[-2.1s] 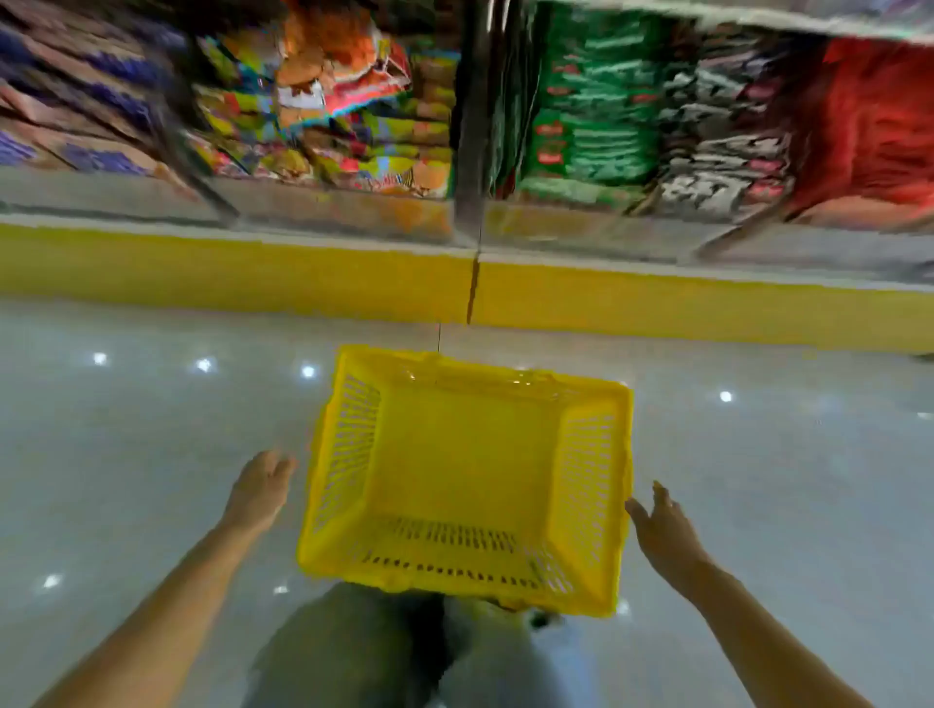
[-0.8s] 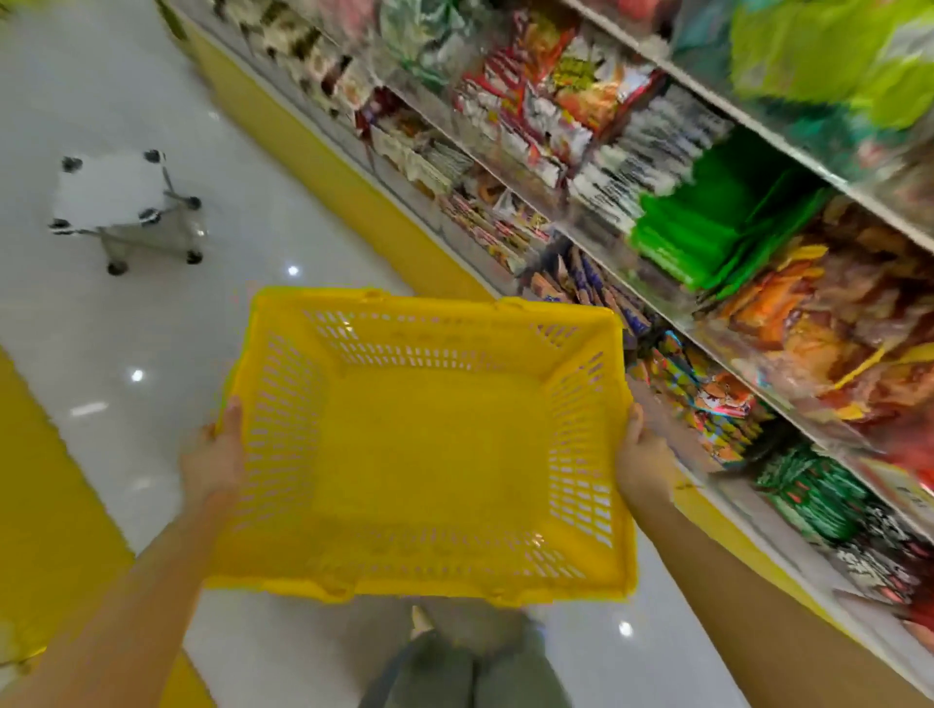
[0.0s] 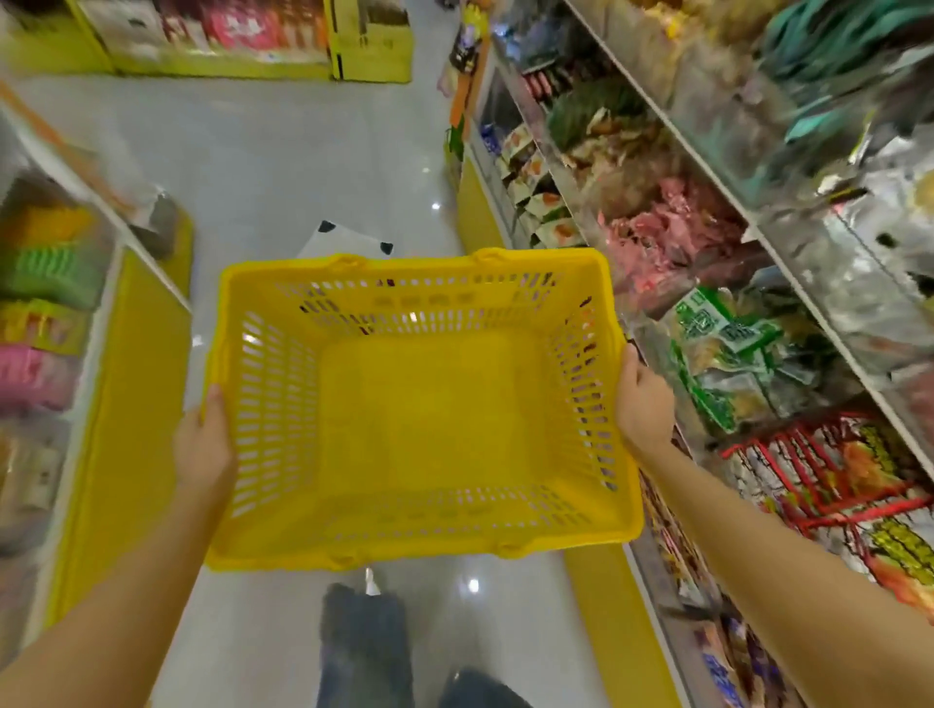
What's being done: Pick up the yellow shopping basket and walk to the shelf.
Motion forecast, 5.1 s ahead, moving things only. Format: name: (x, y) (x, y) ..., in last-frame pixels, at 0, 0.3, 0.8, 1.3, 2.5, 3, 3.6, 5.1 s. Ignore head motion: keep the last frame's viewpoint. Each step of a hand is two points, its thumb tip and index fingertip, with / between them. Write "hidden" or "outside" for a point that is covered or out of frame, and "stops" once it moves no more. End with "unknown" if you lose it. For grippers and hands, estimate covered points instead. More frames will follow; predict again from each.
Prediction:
yellow shopping basket: (423, 409) (399, 304) (405, 197) (393, 140) (380, 130) (391, 144) (395, 166) (418, 231)
left hand: (208, 389)/(223, 410) (213, 272)/(226, 297) (258, 147)/(262, 177) (267, 76)/(267, 109) (314, 26)/(308, 51) (343, 46)/(333, 67) (348, 80)/(341, 97) (417, 147)/(421, 147)
right hand: (628, 347)/(620, 394) (572, 239)/(569, 280) (542, 124)/(537, 170) (508, 73)/(504, 113) (466, 96)/(457, 122) (477, 115)/(468, 132) (449, 143)/(446, 161) (439, 177)/(445, 173)

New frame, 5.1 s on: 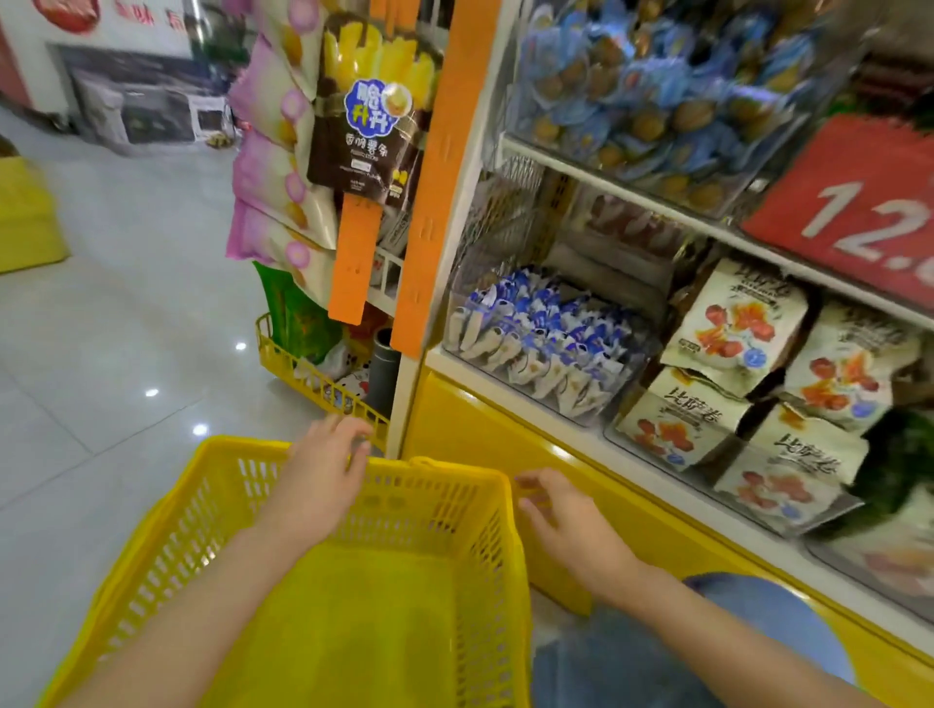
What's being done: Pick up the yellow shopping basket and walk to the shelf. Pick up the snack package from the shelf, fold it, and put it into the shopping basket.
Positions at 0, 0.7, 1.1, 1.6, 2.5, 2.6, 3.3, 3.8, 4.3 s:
blue and white snack packet: hidden (484, 312) (493, 261) (420, 395) (387, 413) (389, 394) (380, 436) (399, 398) (374, 391)
left hand: (364, 442)/(369, 430) (473, 317)/(490, 296) (476, 309)/(490, 290) (420, 380)/(422, 373) (395, 405)/(385, 394) (392, 407)/(377, 387) (382, 397)/(384, 412) (361, 393)/(369, 405) (367, 392)/(381, 386)
right hand: (515, 499)/(509, 471) (470, 292)/(481, 298) (510, 229)/(505, 237) (446, 357)/(435, 367) (404, 384)/(405, 388) (418, 375)/(419, 377) (384, 398)/(382, 406) (423, 372)/(417, 377) (374, 407)/(370, 387)

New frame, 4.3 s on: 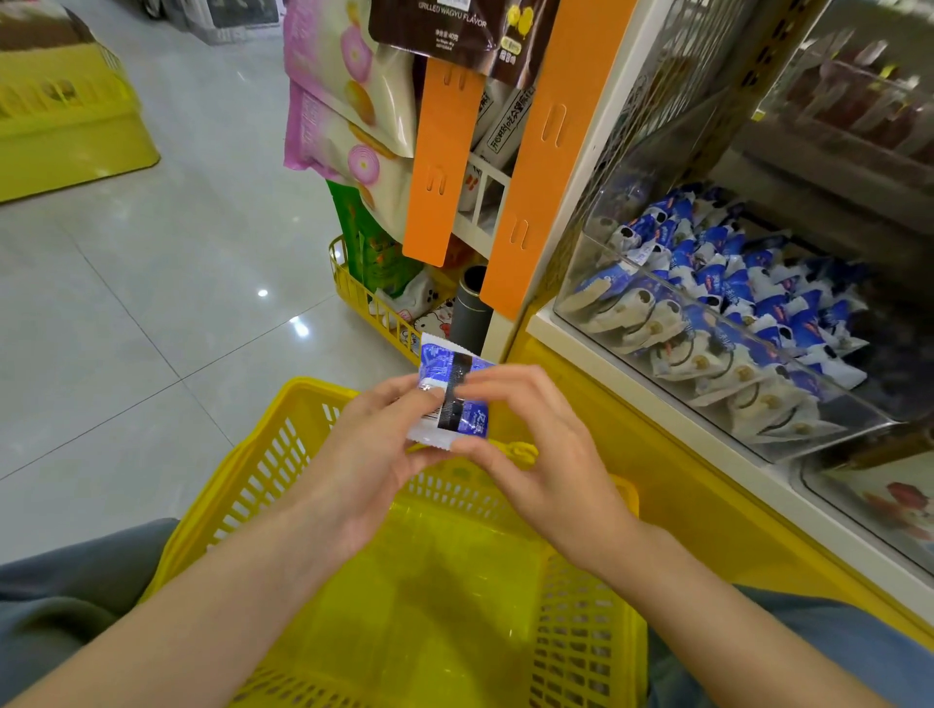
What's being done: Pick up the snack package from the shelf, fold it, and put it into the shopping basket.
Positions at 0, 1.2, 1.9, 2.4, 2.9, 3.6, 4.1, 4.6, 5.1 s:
blue and white snack packet: (452, 394) (481, 401) (474, 409) (463, 410) (472, 404) (504, 379) (501, 309) (475, 280) (493, 336)
blue and white snack packet: (601, 285) (601, 285) (601, 285) (601, 285) (601, 285) (601, 285) (624, 260) (651, 227) (508, 421)
left hand: (442, 389)/(463, 379) (483, 422)/(459, 391) (464, 401)/(451, 424) (439, 399)/(440, 391) (449, 402)/(464, 380) (512, 387)/(512, 353) (523, 319)/(512, 293) (485, 264)/(505, 279) (483, 302)/(531, 324)
right hand: (450, 431)/(447, 393) (484, 394)/(485, 390) (459, 441)/(475, 398) (450, 425)/(460, 382) (472, 402)/(475, 367) (523, 356)/(527, 345) (652, 201)/(657, 217) (700, 194)/(698, 175) (538, 351)/(528, 334)

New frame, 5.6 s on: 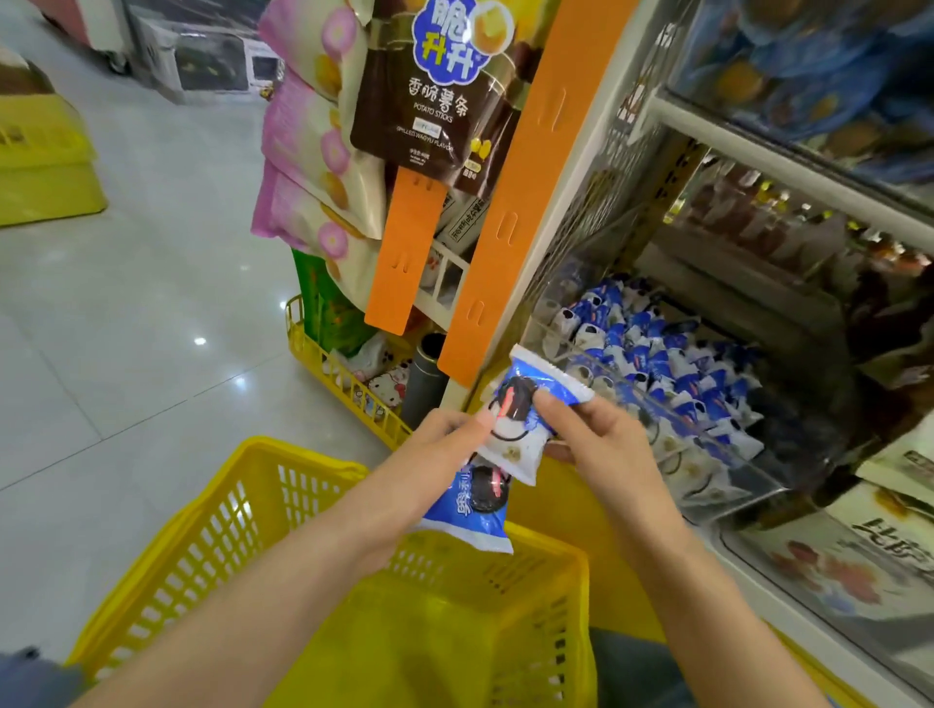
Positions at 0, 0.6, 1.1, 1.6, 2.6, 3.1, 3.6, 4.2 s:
blue and white snack packet: (525, 413) (561, 328) (543, 352) (543, 360) stops
blue and white snack packet: (470, 504) (456, 457) (462, 452) (457, 467) (487, 492) (487, 519) (474, 543) (437, 681)
left hand: (493, 418)/(496, 429) (461, 411)/(456, 406) (463, 398)/(460, 391) (471, 425)/(461, 404) (485, 476)/(481, 462) (458, 453)/(472, 474) (468, 557)/(458, 526) (430, 699)/(413, 675)
right hand: (532, 393)/(527, 403) (561, 314)/(585, 331) (545, 339)/(556, 333) (479, 390)/(474, 387) (510, 453)/(498, 458) (487, 467)/(481, 468) (553, 519)/(551, 506) (584, 597)/(587, 564)

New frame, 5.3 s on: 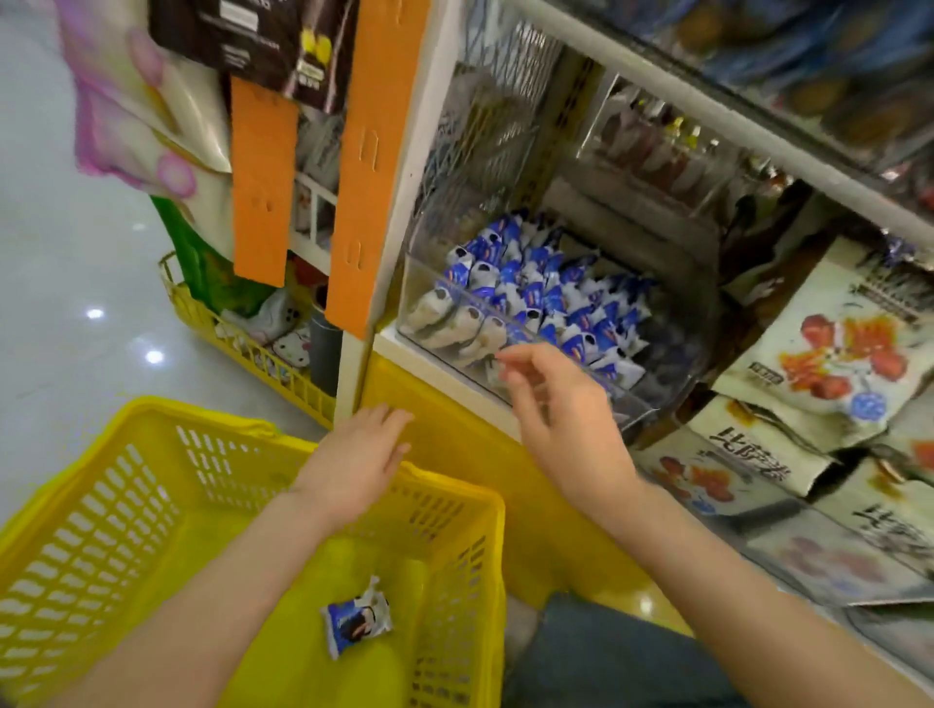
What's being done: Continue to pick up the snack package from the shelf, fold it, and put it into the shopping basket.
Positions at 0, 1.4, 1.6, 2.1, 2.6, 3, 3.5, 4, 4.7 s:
blue and white snack packet: (458, 327) (436, 383) (408, 410) (420, 458) (429, 425) (416, 450) (395, 472) (381, 400) (398, 424)
left hand: (410, 439)/(417, 408) (430, 356)/(431, 352) (412, 383)/(411, 372) (429, 377)/(440, 407) (411, 415)/(409, 388) (383, 399)/(401, 411) (385, 408)/(387, 426) (338, 379)/(382, 414) (387, 415)/(383, 386)
right hand: (507, 370)/(493, 353) (486, 348)/(490, 350) (445, 368)/(435, 373) (421, 401)/(428, 402) (425, 432)/(445, 367) (392, 437)/(398, 415) (391, 420)/(392, 424) (400, 406)/(396, 403) (410, 401)/(402, 407)

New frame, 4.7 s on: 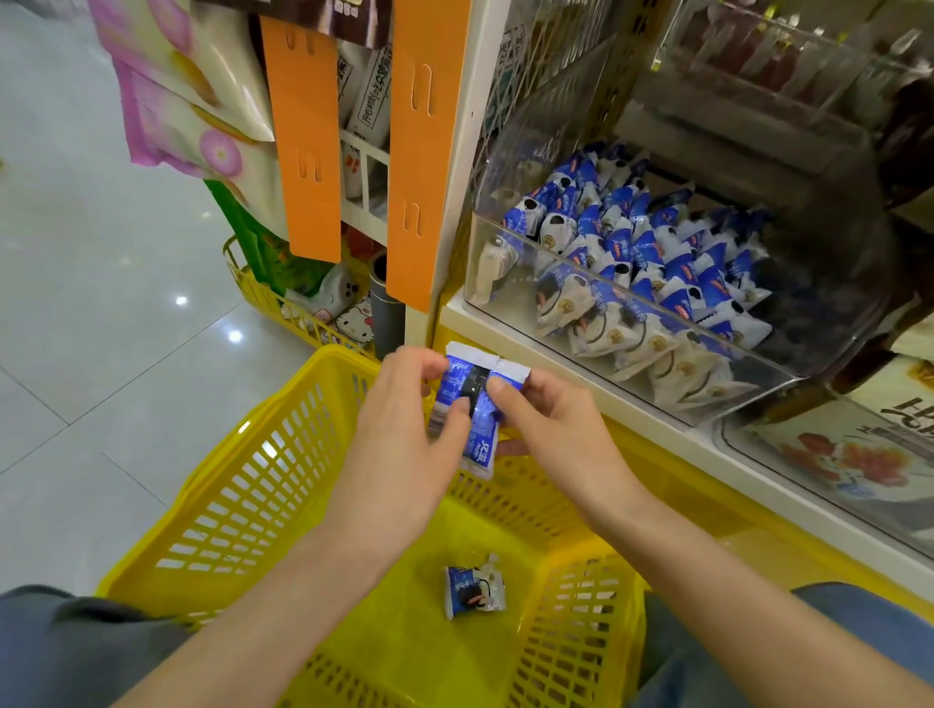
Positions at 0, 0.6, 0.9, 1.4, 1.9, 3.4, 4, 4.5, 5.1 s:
blue and white snack packet: (476, 406) (467, 419) (444, 402) (475, 375) (516, 339) hidden hidden (534, 280) (534, 280)
blue and white snack packet: (563, 296) (563, 296) (563, 296) (563, 296) hidden (570, 281) (597, 188) (490, 360) (471, 405)
left hand: (465, 399)/(459, 367) (444, 398)/(452, 372) (412, 384)/(424, 362) (481, 382)/(479, 348) (519, 305)/(512, 297) (535, 281)/(557, 245) (552, 220)/(544, 183) (501, 327)/(492, 314) (472, 337)/(471, 368)
right hand: (489, 381)/(478, 387) (462, 397)/(474, 400) (431, 432)/(442, 376) (450, 422)/(489, 331) (523, 324)/(531, 338) (562, 260)/(582, 258) (634, 151)/(657, 123) (510, 317)/(502, 310) (490, 359)/(491, 355)

